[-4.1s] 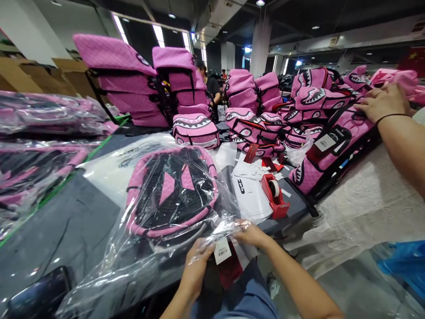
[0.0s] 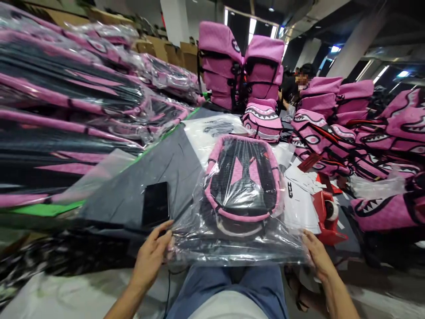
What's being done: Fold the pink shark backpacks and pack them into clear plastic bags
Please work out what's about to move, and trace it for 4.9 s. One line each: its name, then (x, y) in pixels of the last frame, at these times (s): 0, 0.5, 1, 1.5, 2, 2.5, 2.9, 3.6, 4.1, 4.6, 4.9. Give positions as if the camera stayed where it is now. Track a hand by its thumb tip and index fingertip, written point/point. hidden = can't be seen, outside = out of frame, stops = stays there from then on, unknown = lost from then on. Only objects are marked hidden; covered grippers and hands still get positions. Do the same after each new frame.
clear plastic bag: (240, 206) (240, 206) (239, 196) (237, 195) (240, 193) (236, 192) (240, 189) (237, 194) (233, 191) (236, 190) (242, 189)
left hand: (175, 232)/(174, 225) (166, 250)/(185, 248) unknown
right hand: (303, 236)/(301, 237) (309, 258)/(306, 249) (310, 223)/(302, 227) (307, 218)/(301, 221) (304, 216)/(300, 222) (345, 232)/(342, 235) (338, 225)/(338, 236) (320, 239)/(314, 249) (256, 206)/(260, 198) (247, 230)/(257, 215) (261, 227)/(267, 217)

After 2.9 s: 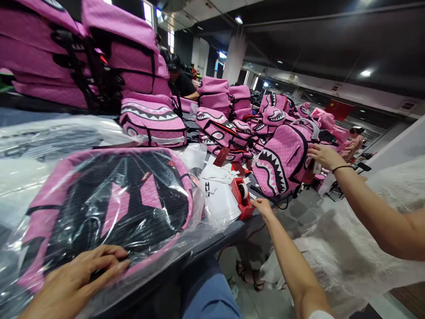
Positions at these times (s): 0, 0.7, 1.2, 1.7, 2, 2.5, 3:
clear plastic bag: (120, 226) (126, 233) (129, 228) (134, 223) (145, 216) (151, 210) (152, 209)
left hand: (125, 262)/(119, 277) (129, 259)/(117, 281) (127, 256)/(124, 272) (94, 281)/(89, 285) (52, 284)/(55, 288) (45, 287)/(53, 294) (44, 287)/(39, 301)
right hand: (248, 197)/(250, 205) (225, 224)/(227, 233) (162, 230)/(166, 217) (157, 267)/(166, 239) (169, 253)/(177, 235) (253, 202)/(254, 204) (254, 206)/(258, 209)

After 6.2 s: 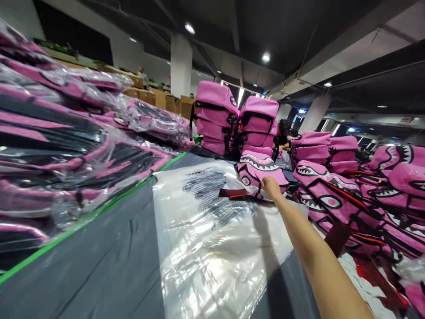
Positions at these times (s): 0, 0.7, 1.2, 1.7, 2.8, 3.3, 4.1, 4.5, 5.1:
pink shark backpack: (262, 175) (294, 262) hidden hidden hidden hidden hidden hidden hidden

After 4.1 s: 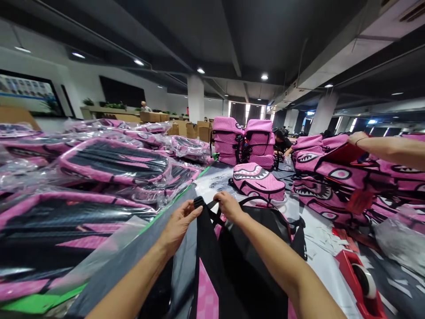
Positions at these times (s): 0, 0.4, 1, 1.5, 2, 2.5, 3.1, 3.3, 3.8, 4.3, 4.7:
pink shark backpack: (246, 266) (254, 261) (256, 259) (251, 251) (259, 264) (250, 264) (250, 273) (246, 297) (245, 286) (244, 263) (245, 275)
left hand: (204, 206)/(201, 204) (250, 209)/(246, 212) (261, 219)/(261, 215) (285, 228)/(288, 231) (287, 225)/(290, 230) (257, 276)/(253, 290) (240, 227)/(241, 219) (241, 242)/(241, 236) (261, 243)/(253, 225) (251, 248)/(249, 233) (254, 237)/(250, 223)
right hand: (218, 206)/(210, 205) outside (297, 220)/(300, 222) (295, 223)/(297, 225) (299, 211)/(301, 211) (260, 221)/(262, 206) (263, 234)/(263, 222) (265, 247)/(263, 237) (253, 226)/(257, 220) (270, 223)/(268, 214) (264, 228)/(261, 220)

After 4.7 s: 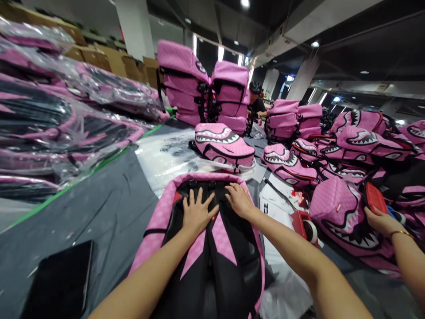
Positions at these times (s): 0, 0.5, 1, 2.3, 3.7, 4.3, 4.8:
pink shark backpack: (203, 248) (194, 261) (198, 269) (196, 245) (164, 209) stops
left hand: (216, 209)/(213, 195) (220, 278)/(221, 269) (209, 280)/(217, 271) (217, 239)/(219, 214) (215, 229)/(217, 211) stops
right hand: (227, 201)/(225, 192) (198, 268)/(197, 253) outside/(196, 318) (230, 223)/(224, 214) (195, 180)/(197, 177) (186, 180)/(192, 174) (194, 165)/(196, 170)

